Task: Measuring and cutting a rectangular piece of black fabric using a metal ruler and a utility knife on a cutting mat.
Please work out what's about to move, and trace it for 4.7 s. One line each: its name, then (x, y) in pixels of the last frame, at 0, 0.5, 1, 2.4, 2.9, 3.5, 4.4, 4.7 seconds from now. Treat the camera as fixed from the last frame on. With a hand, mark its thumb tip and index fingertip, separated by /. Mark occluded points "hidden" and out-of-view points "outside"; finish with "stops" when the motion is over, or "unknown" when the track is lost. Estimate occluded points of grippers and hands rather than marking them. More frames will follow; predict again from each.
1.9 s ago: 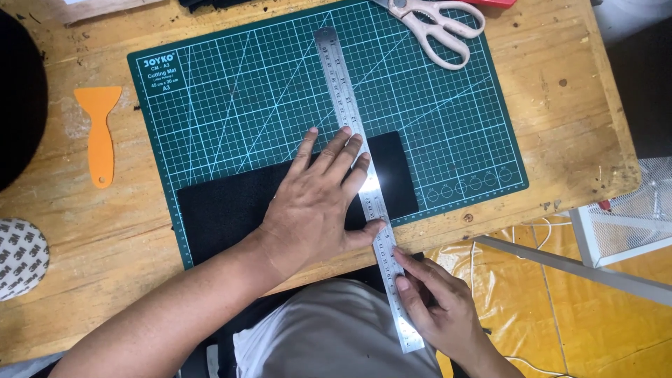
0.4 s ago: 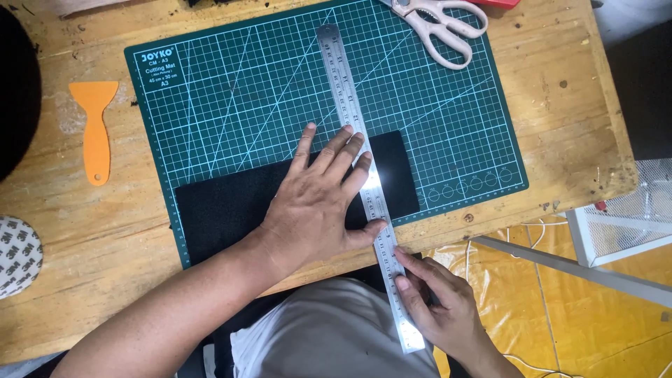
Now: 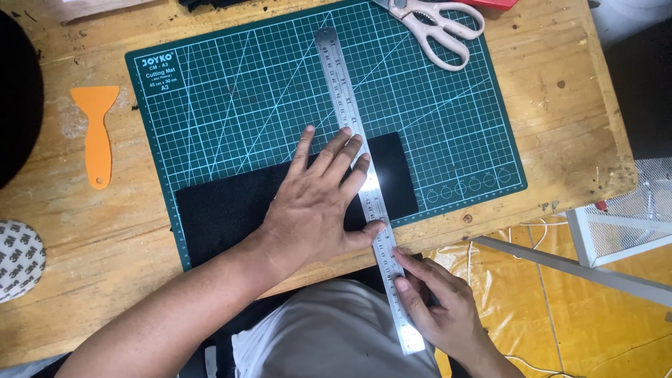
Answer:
red utility knife: (494, 3) (494, 3) (494, 3) (494, 3) (494, 3) outside outside (540, 32)
right hand: (399, 284)/(397, 254) (400, 286)/(397, 255) (400, 287)/(399, 255) (466, 209)/(469, 181) (515, 38)/outside (497, 17)/outside (518, 6)/outside (535, 93)/(530, 81)

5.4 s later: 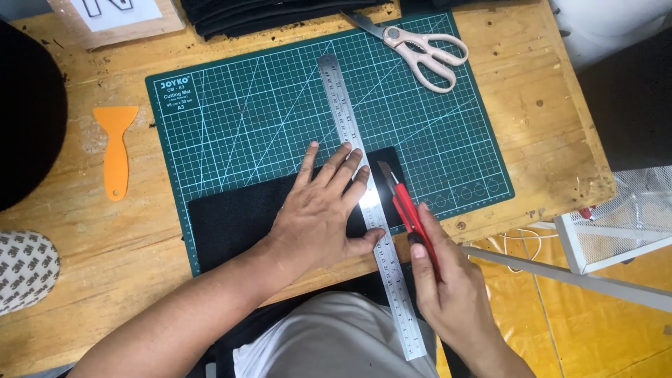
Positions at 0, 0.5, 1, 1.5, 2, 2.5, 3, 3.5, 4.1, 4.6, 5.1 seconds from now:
red utility knife: (410, 215) (483, 169) (478, 128) (475, 126) (481, 131) stops
right hand: (417, 253)/(420, 206) (485, 198)/(492, 166) (482, 153)/(493, 125) (484, 154)/(499, 122) (392, 228)/(383, 201) (399, 274)/(404, 253) (404, 272)/(410, 285) (399, 272)/(407, 283) stops

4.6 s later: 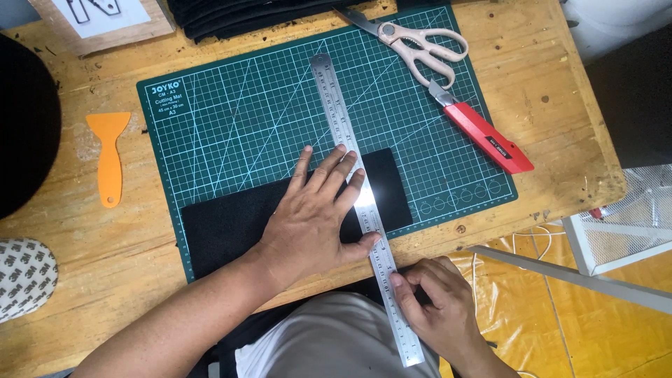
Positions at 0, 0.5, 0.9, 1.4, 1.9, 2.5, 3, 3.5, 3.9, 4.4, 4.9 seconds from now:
red utility knife: (480, 131) (480, 131) (480, 131) (480, 131) (480, 131) (480, 127) (403, 211) (387, 209) stops
right hand: (395, 276)/(405, 291) (395, 276)/(405, 290) (395, 277)/(405, 290) (395, 278)/(404, 291) (475, 174)/(503, 134) (492, 154)/(502, 121) (400, 248)/(414, 197) (384, 244)/(394, 193) stops

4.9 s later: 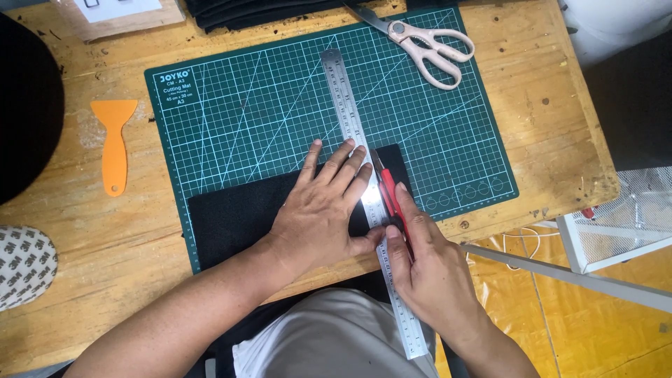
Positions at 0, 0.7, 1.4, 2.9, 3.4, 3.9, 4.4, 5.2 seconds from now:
red utility knife: (394, 200) (394, 199) (392, 200) (393, 218) (399, 237) (407, 264) (414, 282) (402, 208)
right hand: (391, 236)/(400, 185) (391, 235)/(401, 184) (387, 235)/(392, 188) (390, 258)/(394, 209) (396, 278)/(401, 230) (404, 307)/(412, 261) (413, 324)/(418, 280) (398, 250)/(405, 199)

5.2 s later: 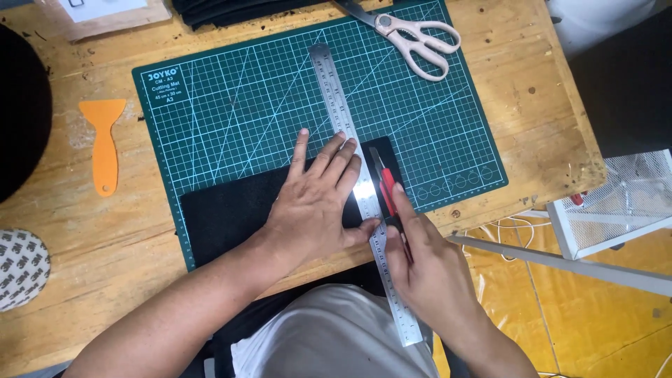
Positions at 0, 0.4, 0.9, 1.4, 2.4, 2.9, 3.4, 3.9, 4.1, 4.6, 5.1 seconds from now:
red utility knife: (393, 197) (386, 191) (382, 191) (382, 191) (396, 239) (408, 269) (411, 272) (391, 197) (387, 192) stops
right hand: (391, 239)/(395, 189) (385, 229)/(388, 179) (382, 226)/(385, 177) (380, 227)/(379, 178) (395, 280)/(396, 234) (408, 310)/(411, 266) (411, 314)/(415, 268) (390, 237)/(393, 190) (385, 231)/(388, 182) (383, 229)/(383, 180) (381, 228)/(382, 179)

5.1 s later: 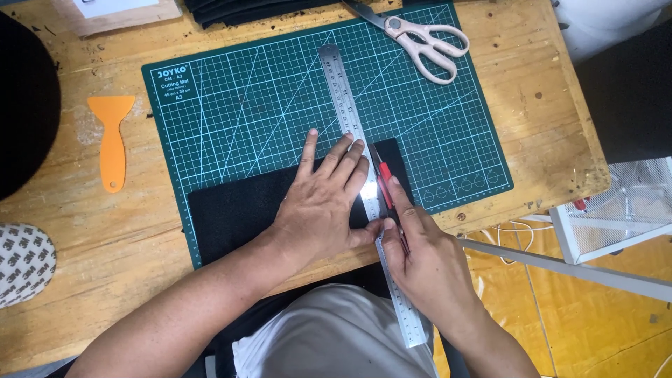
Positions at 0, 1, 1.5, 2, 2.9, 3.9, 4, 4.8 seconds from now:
red utility knife: (390, 192) (396, 216) (404, 247) (414, 273) (400, 199) (391, 191) stops
right hand: (388, 229)/(390, 180) (395, 255)/(395, 206) (402, 288)/(404, 242) (411, 314)/(415, 269) (398, 240)/(404, 192) (388, 229)/(390, 180) stops

